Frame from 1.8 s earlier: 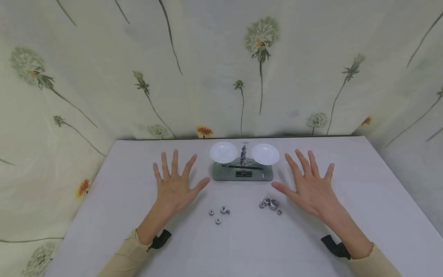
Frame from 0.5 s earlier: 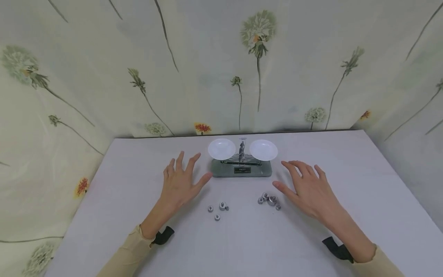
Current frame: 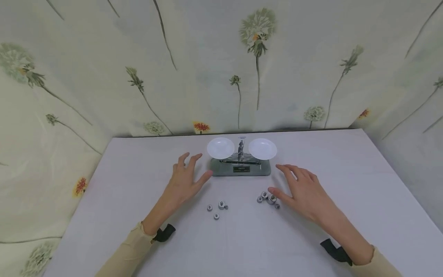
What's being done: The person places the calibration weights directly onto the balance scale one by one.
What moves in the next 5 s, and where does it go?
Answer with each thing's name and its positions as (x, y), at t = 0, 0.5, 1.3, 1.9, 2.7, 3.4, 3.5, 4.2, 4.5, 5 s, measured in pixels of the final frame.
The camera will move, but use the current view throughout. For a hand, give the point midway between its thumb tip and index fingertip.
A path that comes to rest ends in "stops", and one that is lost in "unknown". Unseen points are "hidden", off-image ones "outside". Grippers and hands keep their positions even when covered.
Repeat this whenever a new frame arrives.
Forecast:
left hand: (216, 163) (216, 165) (219, 164) (221, 161) (226, 162) stops
right hand: (280, 176) (276, 183) (277, 190) (277, 196) stops

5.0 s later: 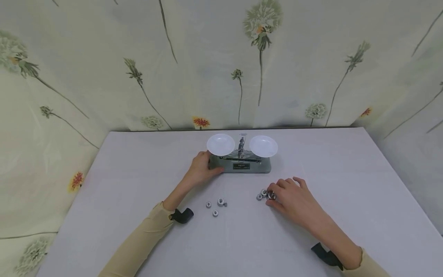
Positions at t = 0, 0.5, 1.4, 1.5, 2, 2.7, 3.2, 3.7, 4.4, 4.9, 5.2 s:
large steel calibration weight: (272, 195) (274, 195) (278, 191) (278, 190) (278, 187) (273, 180) (273, 171) (270, 161) (269, 153) (268, 148) (267, 147)
right hand: (275, 196) (278, 198) (284, 192) (284, 191) (283, 188) (278, 181) (279, 174) (275, 164) (273, 156) (273, 151) (272, 149)

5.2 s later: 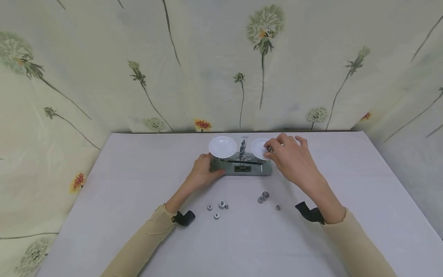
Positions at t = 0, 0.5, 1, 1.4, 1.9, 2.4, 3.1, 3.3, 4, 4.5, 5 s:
right hand: (274, 152) (273, 151) (273, 150) (272, 150) (273, 149) (275, 150) (278, 162) (277, 166) (275, 174) (271, 180) (268, 185)

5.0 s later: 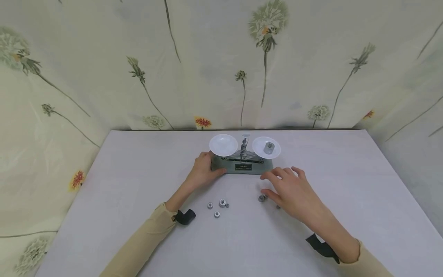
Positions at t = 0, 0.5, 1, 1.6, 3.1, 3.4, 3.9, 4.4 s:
medium steel calibration weight: (266, 196) (266, 196) (266, 196) (266, 194) (266, 193) (268, 187) (271, 179) (272, 173)
right hand: (270, 184) (271, 188) (270, 192) (272, 195) (273, 194) (274, 188) (277, 181) (279, 174)

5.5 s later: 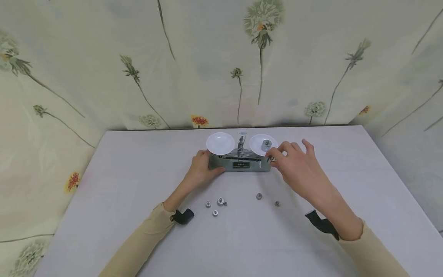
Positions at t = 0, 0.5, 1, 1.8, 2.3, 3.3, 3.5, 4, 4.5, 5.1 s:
medium steel calibration weight: (271, 160) (270, 155) (269, 153) (268, 149) stops
right hand: (279, 162) (278, 157) (277, 155) (274, 151) (274, 150) (275, 153) (275, 155) (275, 164) (272, 170) (268, 178)

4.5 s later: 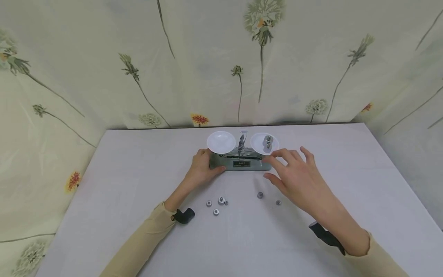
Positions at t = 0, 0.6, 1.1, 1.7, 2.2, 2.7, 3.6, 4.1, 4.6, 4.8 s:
right hand: (273, 169) (269, 177) (267, 182) (264, 188) (265, 191) (266, 192) (266, 191) (268, 189) stops

